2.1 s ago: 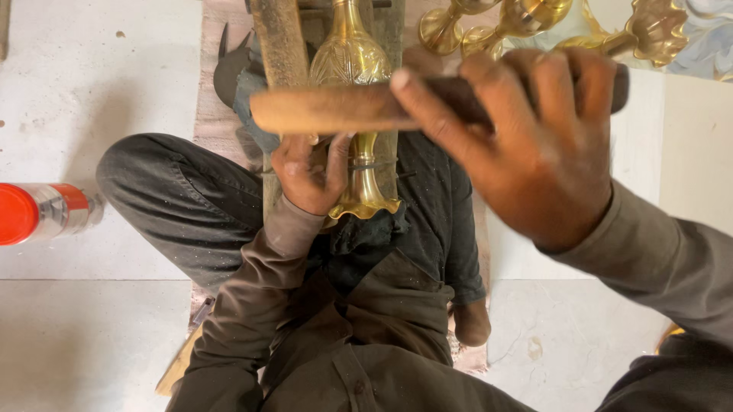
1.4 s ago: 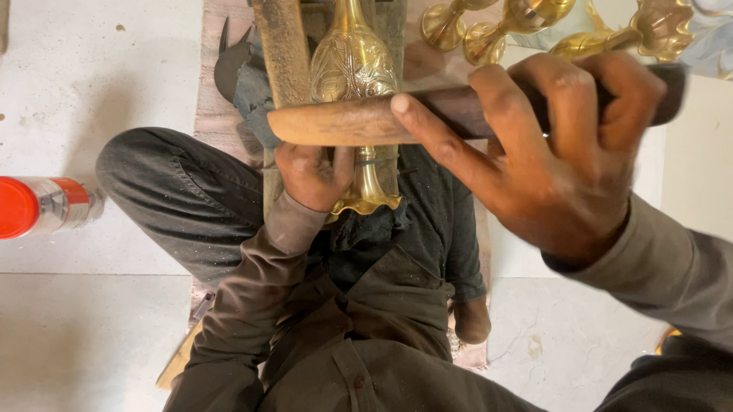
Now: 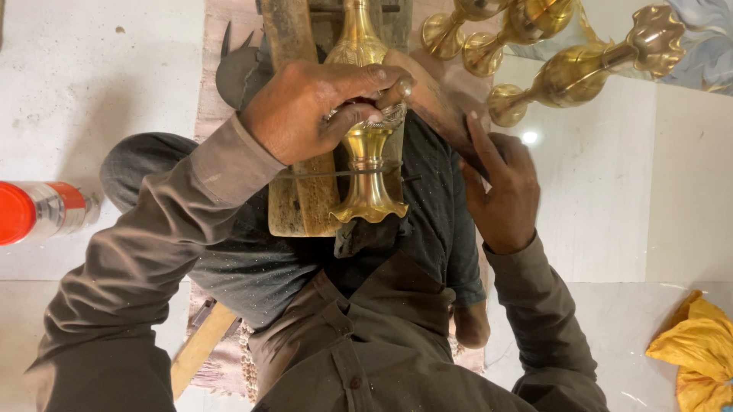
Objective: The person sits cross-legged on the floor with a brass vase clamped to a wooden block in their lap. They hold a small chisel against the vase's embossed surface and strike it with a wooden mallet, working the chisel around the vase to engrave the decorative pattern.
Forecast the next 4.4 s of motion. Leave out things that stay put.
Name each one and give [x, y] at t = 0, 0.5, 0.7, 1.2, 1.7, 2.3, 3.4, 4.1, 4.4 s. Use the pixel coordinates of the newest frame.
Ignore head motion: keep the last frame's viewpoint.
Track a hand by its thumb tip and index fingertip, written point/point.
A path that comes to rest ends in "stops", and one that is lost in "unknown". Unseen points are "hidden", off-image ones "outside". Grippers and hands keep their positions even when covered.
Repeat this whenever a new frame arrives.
flat wooden mallet: [444, 114] [520, 128] [490, 148] [519, 217] [475, 154] [468, 176] [464, 146] [544, 234] [490, 155]
small chisel: [387, 97] [398, 113] [399, 123] [394, 144] [397, 136] [394, 140] [391, 136] [393, 140] [362, 82]
left hand: [376, 115]/[404, 76] [377, 117]/[414, 99] [365, 115]/[418, 113] [379, 139]/[415, 141] [370, 129]/[411, 128] [362, 125]/[412, 132] [358, 125]/[409, 138] [363, 127]/[410, 132] [346, 79]/[387, 81]
right hand: [464, 164]/[472, 117] [494, 158]/[553, 114] [481, 176]/[524, 148] [480, 203]/[522, 194] [462, 191]/[496, 162] [471, 189]/[498, 176] [458, 191]/[486, 158] [486, 207]/[539, 200] [468, 202]/[503, 166]

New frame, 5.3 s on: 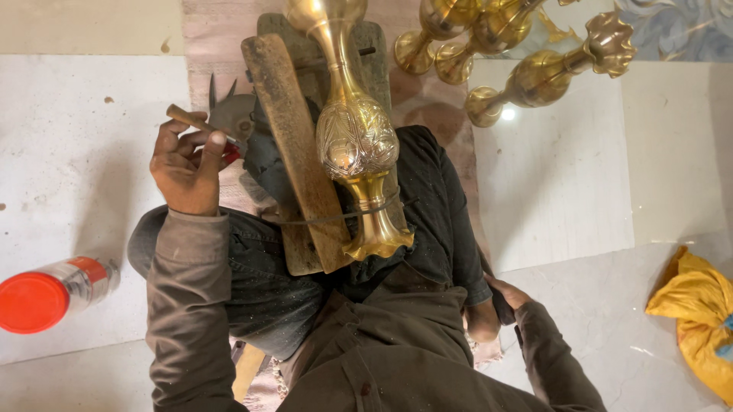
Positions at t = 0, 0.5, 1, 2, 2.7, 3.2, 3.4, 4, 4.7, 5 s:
flat wooden mallet: [495, 292] [490, 286] [479, 276] [440, 144] [387, 178] [411, 156] [401, 157] [423, 136] [422, 93] [430, 96]
small chisel: [204, 126] [229, 126] [230, 123] [350, 142] [316, 195] [331, 190] [329, 189] [360, 115] stops
engraved brass vase: [356, 137] [356, 137] [356, 137] [356, 137] [351, 131] [344, 121] [348, 123] [380, 140] stops
left hand: [220, 129]/[202, 112] [244, 137]/[228, 116] [245, 130]/[230, 114] [359, 152]/[370, 123] [327, 198]/[304, 179] [352, 196]/[333, 181] [344, 192]/[326, 177] [358, 121]/[371, 83] [359, 134]/[366, 95] [361, 131]/[369, 87]
right hand: [476, 267]/[460, 283] [475, 272]/[461, 286] [468, 267]/[453, 271] [438, 202]/[470, 167] [373, 239]/[396, 211] [384, 214]/[387, 199] [380, 218]/[388, 196] [450, 181]/[471, 137] [488, 122]/[475, 89] [494, 134]/[492, 103]

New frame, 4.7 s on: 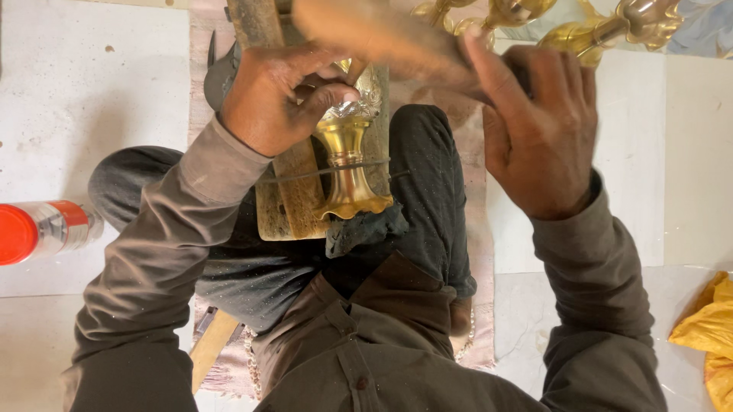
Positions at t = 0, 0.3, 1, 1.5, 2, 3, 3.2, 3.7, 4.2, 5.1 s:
flat wooden mallet: [418, 51] [427, 54] [408, 119] [484, 100] [430, 94] [431, 91] [477, 97] [424, 98] [430, 90] [422, 89]
small chisel: [352, 78] [349, 76] [381, 105] [385, 104] [377, 100] [377, 101] [381, 102] [373, 104] stops
left hand: [348, 95]/[355, 49] [348, 90]/[357, 36] [369, 119]/[390, 86] [374, 118]/[403, 89] [369, 118]/[392, 83] [364, 115]/[391, 79] [370, 113]/[395, 81] [365, 117]/[384, 89] [368, 118]/[391, 85] [363, 113]/[378, 88]
right hand: [493, 92]/[476, 46] [499, 108]/[492, 62] [432, 170]/[442, 124] [452, 154]/[495, 115] [450, 146]/[469, 111] [452, 153]/[472, 125] [457, 153]/[493, 120] [449, 153]/[467, 118] [456, 149]/[478, 116] [458, 142]/[469, 108]

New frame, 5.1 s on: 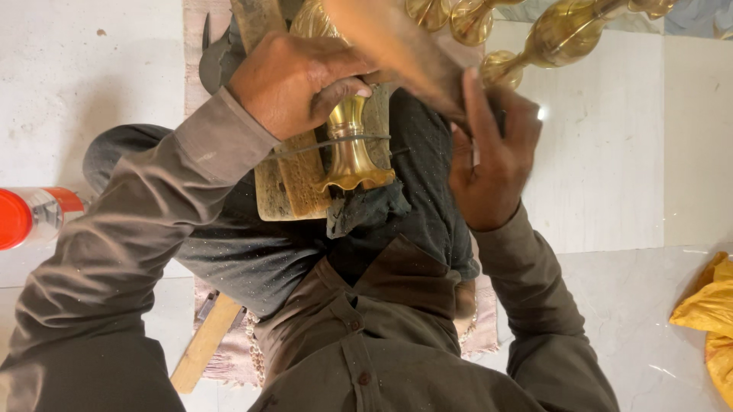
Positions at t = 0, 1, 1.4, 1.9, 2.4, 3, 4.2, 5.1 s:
flat wooden mallet: [421, 63] [420, 56] [444, 64] [436, 57] [442, 64] [396, 64] [372, 67] [362, 69]
left hand: [362, 90]/[377, 64] [357, 86]/[372, 58] [347, 89]/[372, 56] [349, 89]/[364, 57] [343, 89]/[361, 59] [345, 94]/[352, 71] [339, 92]/[344, 79] [333, 92]/[336, 78]
right hand: [459, 119]/[470, 80] [459, 114]/[474, 72] [466, 118]/[504, 73] [457, 103]/[490, 56] [471, 110]/[507, 60] [465, 106]/[469, 64] [468, 93]/[450, 57] [465, 89]/[423, 60]

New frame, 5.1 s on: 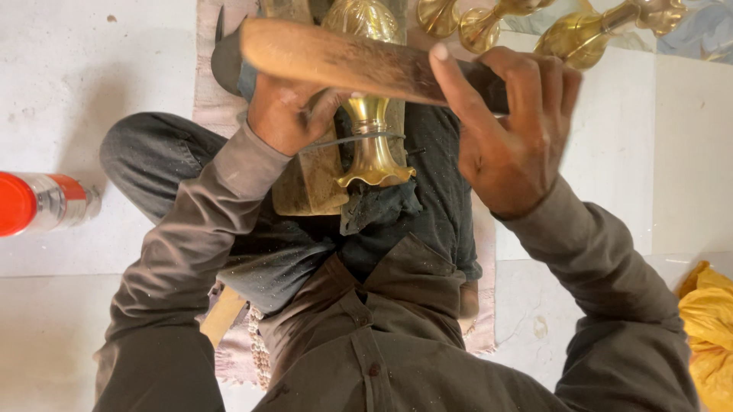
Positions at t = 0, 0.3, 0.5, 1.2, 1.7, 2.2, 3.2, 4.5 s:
flat wooden mallet: [384, 69] [392, 74] [384, 69] [381, 69] [368, 91] [370, 89] [360, 93] [350, 90]
left hand: [348, 91]/[353, 77] [332, 96]/[344, 83] [341, 94]/[349, 79] [334, 96]/[347, 76] [338, 101]/[345, 78] [340, 97]/[340, 61] [333, 99]/[337, 69] [321, 104]/[337, 86]
right hand: [481, 93]/[446, 62] [481, 100]/[471, 63] [477, 85]/[446, 62] [472, 84]/[456, 52] [460, 80]/[430, 63] [480, 77]/[431, 60] [461, 78]/[423, 62] [448, 95]/[399, 75]

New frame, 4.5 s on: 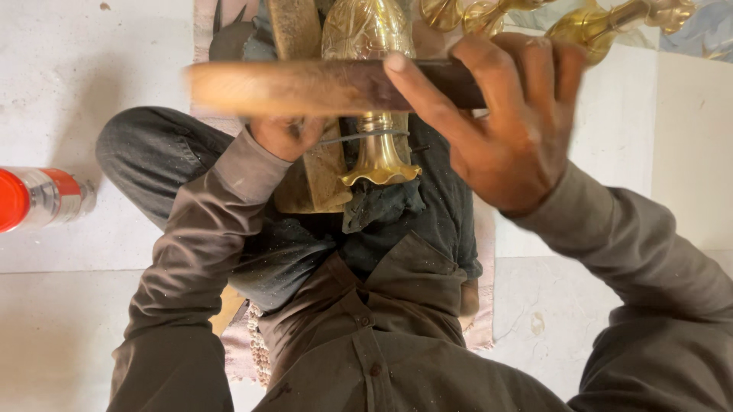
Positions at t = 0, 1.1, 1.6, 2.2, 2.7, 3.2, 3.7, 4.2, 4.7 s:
flat wooden mallet: [355, 87] [406, 53] [397, 59] [432, 111] [431, 107] [446, 107] [456, 66] [497, 58] [450, 48]
small chisel: hidden hidden hidden [327, 131] [357, 127] [303, 89] [391, 69] [403, 75] [395, 65]
left hand: [323, 99]/[340, 81] [359, 95]/[361, 73] [346, 80]/[351, 67] [339, 134]/[317, 109] [370, 142]/[344, 105] [331, 89]/[312, 66] [381, 84]/[406, 46] [390, 87]/[421, 54] [382, 79]/[404, 42]
right hand: [455, 94]/[407, 73] [488, 98]/[493, 47] [494, 99]/[466, 63] [394, 187]/[403, 156] [403, 175]/[393, 164] [422, 141]/[418, 143] [488, 126]/[509, 68] [505, 114]/[541, 65] [492, 110]/[511, 56]

